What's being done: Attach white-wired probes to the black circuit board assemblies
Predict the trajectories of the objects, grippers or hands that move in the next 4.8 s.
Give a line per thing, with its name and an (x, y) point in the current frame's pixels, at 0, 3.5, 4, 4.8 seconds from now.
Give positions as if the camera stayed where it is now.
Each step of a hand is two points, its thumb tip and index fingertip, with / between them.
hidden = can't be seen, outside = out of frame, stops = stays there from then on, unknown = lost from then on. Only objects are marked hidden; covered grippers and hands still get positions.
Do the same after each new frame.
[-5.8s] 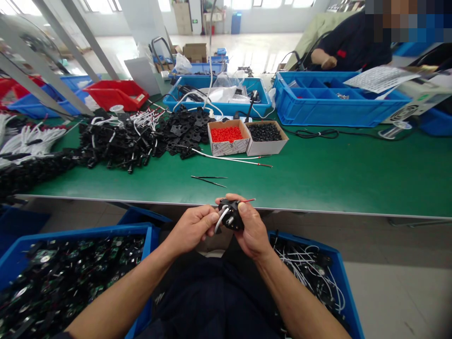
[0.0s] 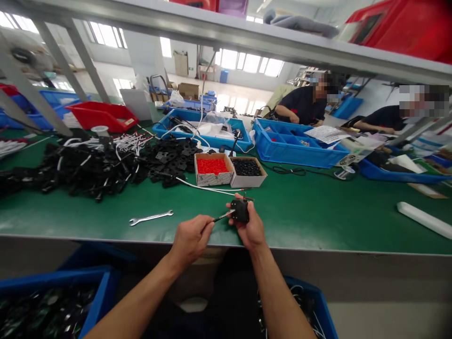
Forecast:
black tweezers: (218, 219) hidden hidden (207, 268)
black circuit board assembly: (240, 211) hidden hidden (224, 254)

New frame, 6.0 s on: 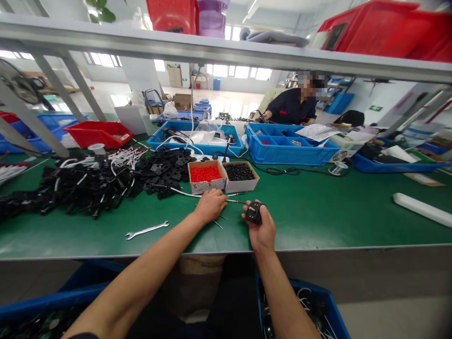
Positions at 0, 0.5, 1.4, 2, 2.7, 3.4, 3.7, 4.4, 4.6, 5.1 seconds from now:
black circuit board assembly: (254, 213) (246, 218) (208, 225) (216, 220) (227, 200) (165, 152) (170, 194) (205, 218) stops
white-wired probe with black plate: (196, 196) (175, 207) (154, 211) (171, 205) (174, 187) (135, 172) (90, 209) (122, 229) stops
left hand: (226, 204)/(227, 201) (211, 201)/(213, 196) (194, 220)/(199, 215) (149, 190)/(151, 192) (139, 195)/(136, 194) (143, 182)/(133, 180) (158, 190)/(158, 185) (183, 217)/(186, 217) stops
right hand: (262, 208)/(257, 202) (252, 210)/(246, 203) (207, 219)/(206, 208) (220, 212)/(216, 203) (239, 195)/(229, 187) (156, 137)/(156, 131) (163, 187)/(165, 177) (207, 209)/(205, 204) (205, 210)/(204, 204) (203, 211)/(202, 205)

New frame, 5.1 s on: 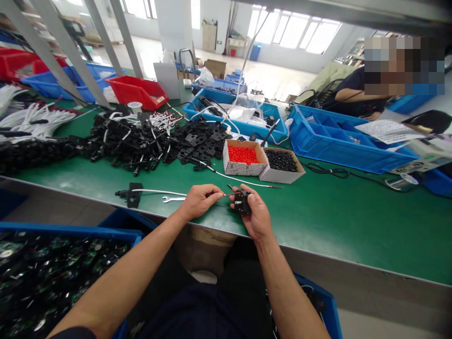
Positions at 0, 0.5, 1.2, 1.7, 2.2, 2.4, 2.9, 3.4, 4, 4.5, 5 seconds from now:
silver open-end wrench: (178, 199) (178, 199) (178, 199) (178, 199) (178, 199) (178, 199) (178, 199) (178, 199) (178, 199) (178, 199) (189, 201)
white-wired probe with black plate: (167, 192) (173, 192) (195, 190) (201, 190) (190, 189) (182, 191) (179, 198) (179, 195) (177, 197) (175, 196) (192, 205)
left hand: (222, 195)/(223, 197) (224, 197)/(225, 199) (229, 200)/(227, 203) (231, 199)/(227, 203) (231, 199)/(230, 202) (229, 199)/(238, 198) (235, 196)/(233, 205) (234, 198)/(232, 201) (234, 199)/(231, 201) (231, 199)/(229, 202) (193, 198)/(193, 195)
right hand: (248, 195)/(241, 187) (235, 200)/(236, 187) (241, 203)/(241, 189) (241, 201)/(240, 191) (239, 200)/(238, 192) (243, 198)/(241, 191) (245, 197)/(244, 189) (243, 198)/(241, 191) (241, 199)/(239, 191) (238, 199)/(237, 191) (238, 203)/(234, 195)

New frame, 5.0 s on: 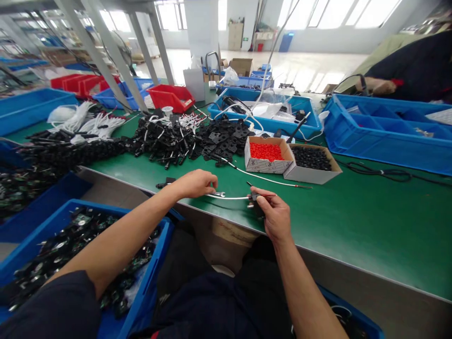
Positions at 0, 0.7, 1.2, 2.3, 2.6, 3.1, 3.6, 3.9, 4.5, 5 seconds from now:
silver open-end wrench: (211, 194) (213, 192) (238, 215) (239, 213) (231, 214) (235, 219) (237, 231) (234, 228) (229, 228) (233, 242)
black circuit board assembly: (257, 204) (261, 210) (262, 216) (265, 212) (251, 227) (260, 230) (256, 230) (256, 234) (256, 248) (248, 242)
white-wired probe with black plate: (214, 197) (239, 217) (240, 223) (235, 220) (229, 213) (235, 224) (241, 234) (233, 238) (236, 256) (234, 252)
left hand: (215, 191)/(215, 188) (209, 194)/(211, 194) (242, 216)/(239, 219) (238, 218)/(241, 213) (229, 224)/(239, 216) (232, 220)/(230, 226) (241, 227)/(233, 235) (235, 228)/(227, 235) (227, 232)/(225, 237) (236, 241)/(230, 255)
right hand: (258, 198)/(255, 190) (264, 200)/(257, 192) (273, 208)/(261, 200) (256, 207)/(256, 198) (256, 208)/(248, 205) (269, 216)/(254, 207) (270, 218)/(253, 207) (262, 220)/(243, 212) (261, 232)/(245, 224) (260, 235)/(244, 221)

